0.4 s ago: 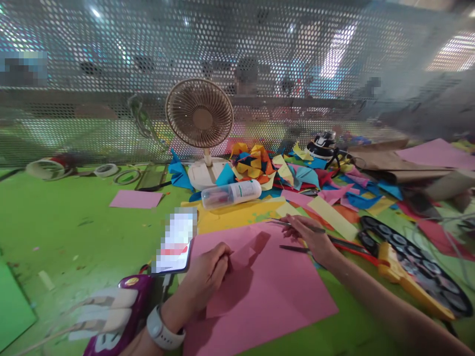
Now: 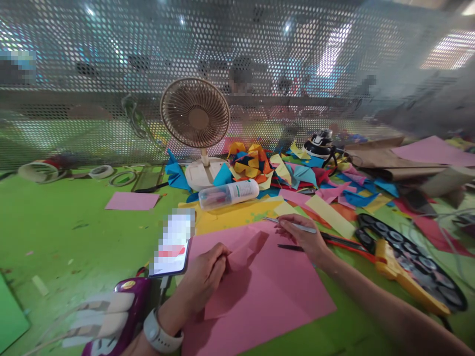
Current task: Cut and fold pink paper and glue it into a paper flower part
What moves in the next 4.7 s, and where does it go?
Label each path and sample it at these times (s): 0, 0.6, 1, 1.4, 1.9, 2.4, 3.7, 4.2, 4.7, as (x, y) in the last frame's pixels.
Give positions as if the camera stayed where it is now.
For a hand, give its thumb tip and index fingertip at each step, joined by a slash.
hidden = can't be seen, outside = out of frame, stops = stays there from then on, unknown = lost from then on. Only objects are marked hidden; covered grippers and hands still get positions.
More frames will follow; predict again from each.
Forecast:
folded pink paper piece: (237, 263) (239, 260) (239, 259) (235, 268) (236, 279) (237, 280) (236, 277) (240, 274) (241, 272)
metal tweezers: (295, 226) (293, 225) (293, 224) (297, 225) (276, 253) (275, 255) stops
left hand: (227, 256)/(231, 266) (225, 257)/(229, 267) (225, 256)/(229, 266) (224, 255)/(227, 267) (223, 256)/(227, 264) (227, 259)/(230, 268) (229, 259)/(232, 268) (238, 265)/(230, 263) (238, 263)/(231, 265)
right hand: (282, 220)/(280, 221) (280, 219)/(280, 219) (281, 219)/(282, 219) (286, 219)/(288, 218) (270, 248)/(273, 242) (266, 250)/(269, 245) (265, 251)/(269, 248) (266, 251)/(270, 248) (266, 254)/(270, 252)

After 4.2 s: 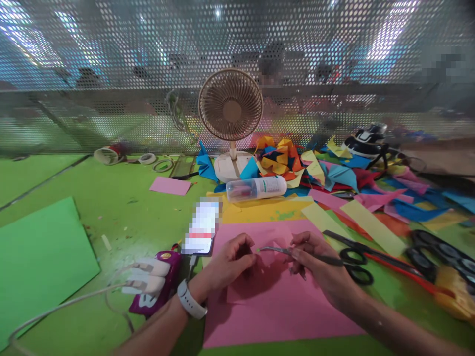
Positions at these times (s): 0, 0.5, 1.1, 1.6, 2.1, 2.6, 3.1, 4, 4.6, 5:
folded pink paper piece: (263, 265) (264, 264) (264, 264) (279, 276) (273, 284) (274, 282) (271, 270) (266, 266) stops
metal tweezers: (303, 255) (302, 256) (302, 256) (317, 256) (308, 272) (311, 277) (314, 262) (309, 258) stops
yellow hot glue gun: (454, 295) (454, 295) (454, 295) (454, 295) (454, 295) (454, 295) (454, 295) (454, 295) (449, 290) (403, 284)
left hand: (262, 256)/(254, 253) (261, 254)/(254, 254) (261, 251)/(255, 256) (271, 271)/(261, 273) (272, 274)/(265, 278) (274, 278)/(260, 283) (276, 290)/(273, 251) (267, 267)/(263, 249) stops
right hand: (292, 248)/(295, 246) (292, 251)/(296, 250) (292, 251)/(295, 249) (299, 259)/(289, 249) (287, 274)/(279, 260) (285, 279)/(278, 264) (288, 261)/(282, 247) (349, 275)/(317, 259) (462, 316)/(457, 292) unknown

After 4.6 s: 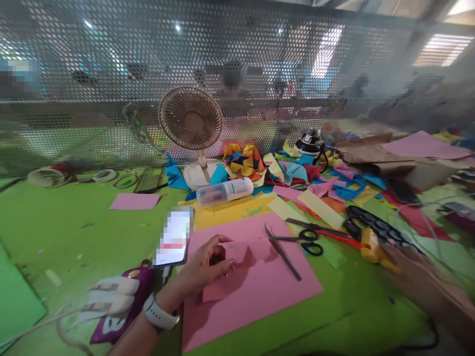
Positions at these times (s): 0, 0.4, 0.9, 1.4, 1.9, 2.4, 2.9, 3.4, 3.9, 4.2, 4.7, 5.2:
yellow hot glue gun: (373, 248) (342, 250) (278, 253) (277, 254) (275, 256) (275, 256) (275, 257) (275, 258) (275, 259) (275, 258) (277, 277) (353, 236)
left hand: (234, 260)/(233, 245) (233, 261)/(232, 244) (233, 260)/(230, 245) (236, 261)/(234, 245) (236, 263)/(234, 246) (236, 263)/(234, 247) (236, 263)/(234, 247) (236, 263)/(234, 247) (236, 263)/(234, 248) (237, 263)/(235, 248) (236, 265)/(235, 249) (228, 248)/(226, 233)

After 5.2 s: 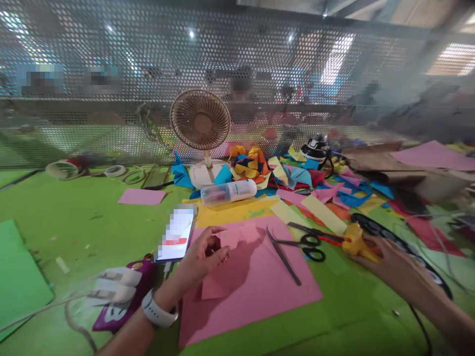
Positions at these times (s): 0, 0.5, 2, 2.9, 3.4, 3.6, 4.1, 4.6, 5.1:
folded pink paper piece: (233, 253) (232, 248) (231, 241) (233, 239) (233, 238) (233, 238) (232, 245) (233, 260) (236, 260)
metal tweezers: (284, 257) (280, 250) (279, 202) (277, 203) (277, 202) (276, 202) (280, 201) (259, 225) (259, 227)
left hand: (229, 247)/(228, 233) (227, 245)/(224, 232) (228, 244)/(225, 235) (229, 245)/(226, 236) (229, 244)/(227, 236) (229, 244)/(227, 236) (228, 246)/(226, 236) (234, 253)/(231, 240) (237, 259)/(236, 245)
right hand: (358, 252)/(363, 240) (285, 266)/(289, 263) (273, 201)/(272, 206) (271, 202)/(271, 207) (271, 202)/(270, 206) (272, 201)/(271, 205) (276, 201)/(276, 203) (262, 227)/(261, 228) (261, 227)/(260, 228)

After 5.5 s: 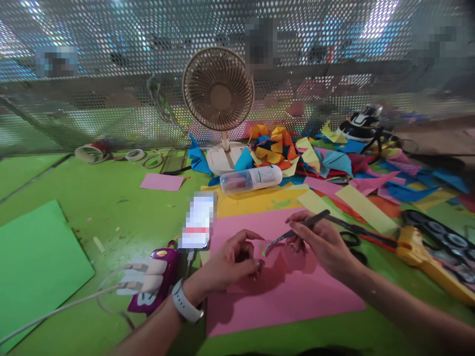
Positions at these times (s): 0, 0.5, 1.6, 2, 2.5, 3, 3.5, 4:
metal tweezers: (298, 229) (297, 230) (298, 233) (300, 235) (307, 244) (299, 246) (299, 240) (301, 234)
left hand: (267, 263)/(264, 243) (267, 266)/(266, 246) (267, 262)/(262, 254) (267, 263)/(263, 255) (268, 262)/(262, 252) (269, 261)/(262, 253) (267, 253)/(258, 232) (267, 257)/(255, 219)
right hand: (293, 224)/(290, 223) (293, 225)/(289, 224) (293, 227)/(290, 228) (296, 230)/(294, 233) (289, 243)/(283, 233) (281, 250)/(276, 238) (281, 248)/(277, 235) (284, 245)/(280, 231)

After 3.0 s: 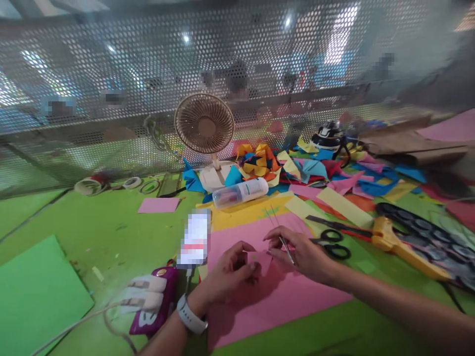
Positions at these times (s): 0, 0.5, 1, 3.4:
folded pink paper piece: (260, 265) (258, 257) (260, 256) (238, 247)
metal tweezers: (285, 246) (284, 241) (285, 235) (286, 274)
yellow hot glue gun: (390, 238) (390, 238) (390, 238) (287, 244)
left hand: (260, 264)/(255, 258) (258, 257)/(251, 240) (258, 260)/(247, 229) (230, 237)/(223, 225)

